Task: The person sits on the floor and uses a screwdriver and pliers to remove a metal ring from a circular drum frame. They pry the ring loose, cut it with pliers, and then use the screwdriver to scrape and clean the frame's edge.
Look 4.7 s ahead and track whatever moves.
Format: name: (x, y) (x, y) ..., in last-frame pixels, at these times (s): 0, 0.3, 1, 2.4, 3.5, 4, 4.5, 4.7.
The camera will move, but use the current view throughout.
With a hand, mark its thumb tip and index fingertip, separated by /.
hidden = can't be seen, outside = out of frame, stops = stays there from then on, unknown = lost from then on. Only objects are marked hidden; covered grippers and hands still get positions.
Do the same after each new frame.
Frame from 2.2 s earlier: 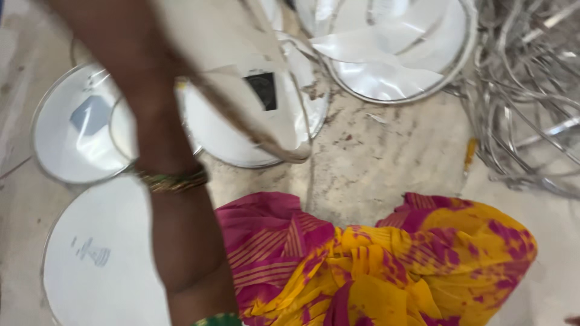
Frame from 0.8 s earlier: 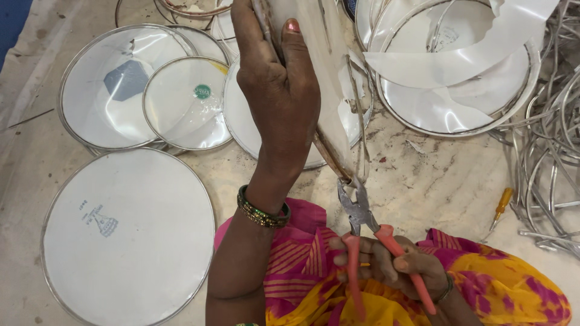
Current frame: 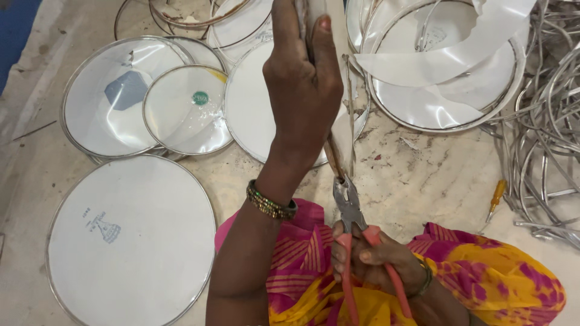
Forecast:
torn drum head with metal rim: (324, 72) (347, 59) (356, 20) (342, 30) hidden hidden hidden (323, 6)
red-handled pliers: (355, 231) (382, 237) (411, 280) (389, 215) outside (516, 147) outside outside
long bent metal rim strip: (351, 118) (371, 130) (368, 121) (343, 151) (428, 55) (437, 41) hidden hidden
short dark metal piece: hidden hidden hidden hidden hidden hidden (479, 137) (529, 160)
left hand: (325, 19)/outside (356, 47)/(307, 12) outside outside unknown
right hand: (364, 256)/(335, 234) (370, 240)/(338, 219) (356, 252)/(338, 231) (357, 220)/(332, 185) (420, 139)/(433, 118) (419, 130)/(404, 120) (458, 173)/(443, 171) (477, 164)/(469, 160)

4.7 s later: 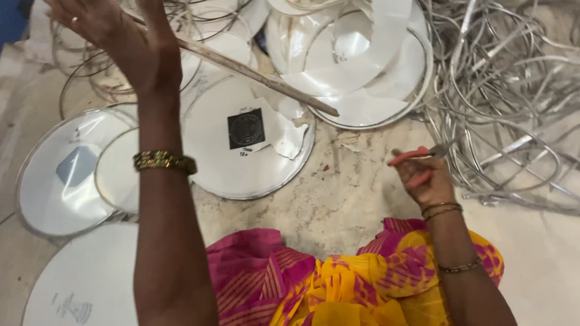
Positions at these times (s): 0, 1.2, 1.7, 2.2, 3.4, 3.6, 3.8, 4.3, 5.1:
torn drum head with metal rim: (227, 63) hidden hidden (314, 124) (259, 87) (268, 93) (261, 116) (189, 140) (203, 139)
red-handled pliers: (421, 158) (375, 209) (309, 260) stops
green and orange screwdriver: hidden outside outside outside (338, 107) (423, 114) (515, 101) hidden hidden
short dark metal piece: (450, 143) (412, 168) (412, 168) (412, 168) hidden hidden hidden hidden hidden
right hand: (411, 158)/(405, 156) (342, 206)/(348, 201) (505, 262)/(499, 251) outside (339, 96)/(360, 81) (399, 107)/(411, 79) (442, 111)/(446, 85) (429, 25)/outside (412, 61)/(402, 24)

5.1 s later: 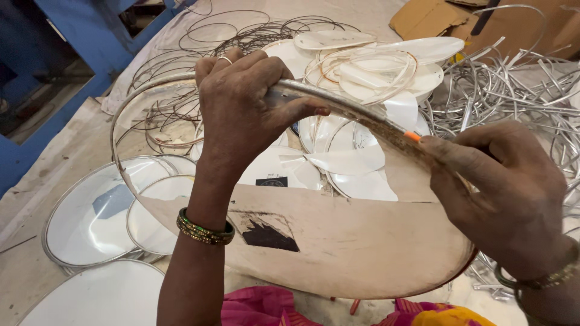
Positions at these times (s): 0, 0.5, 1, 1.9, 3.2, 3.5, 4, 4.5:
torn drum head with metal rim: (299, 186) (278, 182) (284, 189) (286, 194) (279, 199) (275, 196) (289, 220) (257, 186)
green and orange screwdriver: (421, 140) (414, 130) (418, 136) (400, 146) (348, 139) (345, 134) (320, 138) (322, 98)
left hand: (332, 117)/(278, 94) (320, 104)/(268, 89) (318, 112)/(266, 94) (300, 124)/(256, 105) (277, 120)/(231, 108) (274, 118)/(229, 104) (263, 125)/(223, 106) (269, 98)/(222, 87)
right hand: (434, 161)/(431, 142) (412, 146)/(402, 132) (398, 137)/(397, 117) (404, 146)/(396, 121) (370, 138)/(358, 124) (361, 132)/(347, 123) (348, 134)/(326, 157) (342, 95)/(339, 85)

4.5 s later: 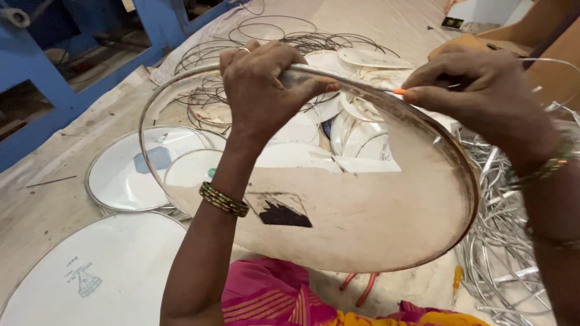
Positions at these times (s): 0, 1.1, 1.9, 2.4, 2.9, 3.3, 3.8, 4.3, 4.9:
torn drum head with metal rim: (308, 168) (292, 157) (274, 160) (277, 144) (310, 108) (304, 208) (266, 227) (255, 229) (249, 228)
green and orange screwdriver: (408, 92) (398, 95) (357, 94) (322, 150) (541, 224) (441, 292) (269, 309) (245, 304) (233, 303)
left hand: (340, 89)/(299, 72) (329, 77)/(283, 64) (327, 69)/(284, 65) (293, 62)/(246, 54) (270, 61)/(230, 56) (236, 202)/(213, 186) (192, 251)/(180, 230) (188, 259)/(177, 236) (191, 260)/(175, 237)
right hand: (408, 99)/(406, 91) (380, 113)/(392, 84) (355, 95)/(348, 108) (323, 150)/(313, 151) (520, 239)/(498, 217) (441, 296)/(420, 283) (267, 315)/(262, 297) (244, 310)/(240, 297) (242, 308)/(229, 295)

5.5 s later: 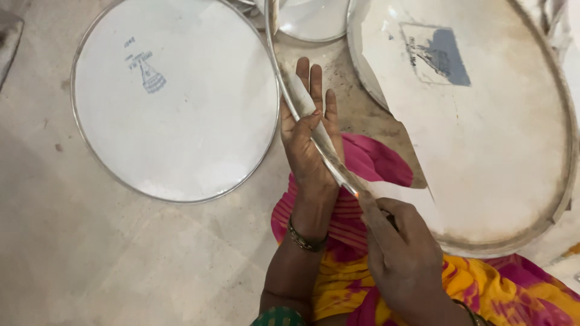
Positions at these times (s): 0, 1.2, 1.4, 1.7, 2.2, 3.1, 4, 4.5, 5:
torn drum head with metal rim: (424, 104) outside outside outside outside (449, 89) (446, 81) (443, 63) (420, 50)
green and orange screwdriver: (364, 201) (537, 189) (541, 181) (556, 224) (513, 206) (445, 237) (432, 219) (430, 203) (422, 188)
left hand: (321, 113)/(288, 69) (389, 82)/(433, 93) (388, 77)/(432, 90) (358, 77)/(415, 102) (405, 105)/(428, 146) (322, 103)/(327, 140) (314, 103)/(317, 138) (309, 103)/(315, 134) (320, 97)/(327, 126)
right hand: (374, 227)/(366, 196) (507, 185)/(544, 191) (520, 184)/(554, 185) (542, 230)/(553, 219) (514, 210)/(502, 184) (445, 243)/(445, 229) (434, 230)/(435, 213) (432, 206)/(438, 198) (417, 189)/(426, 184)

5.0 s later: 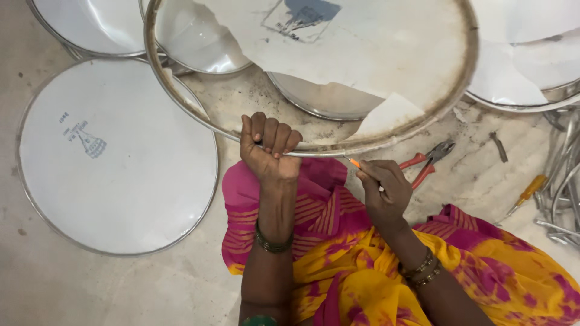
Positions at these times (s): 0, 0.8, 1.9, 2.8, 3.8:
torn drum head with metal rim: (313, 50) (359, 141) outside hidden outside
green and orange screwdriver: (362, 169) (478, 209) hidden hidden hidden
left hand: (242, 115)/(256, 140) (190, 105)/(227, 159) unknown
right hand: (360, 172)/(363, 165) (480, 203)/(489, 182) unknown

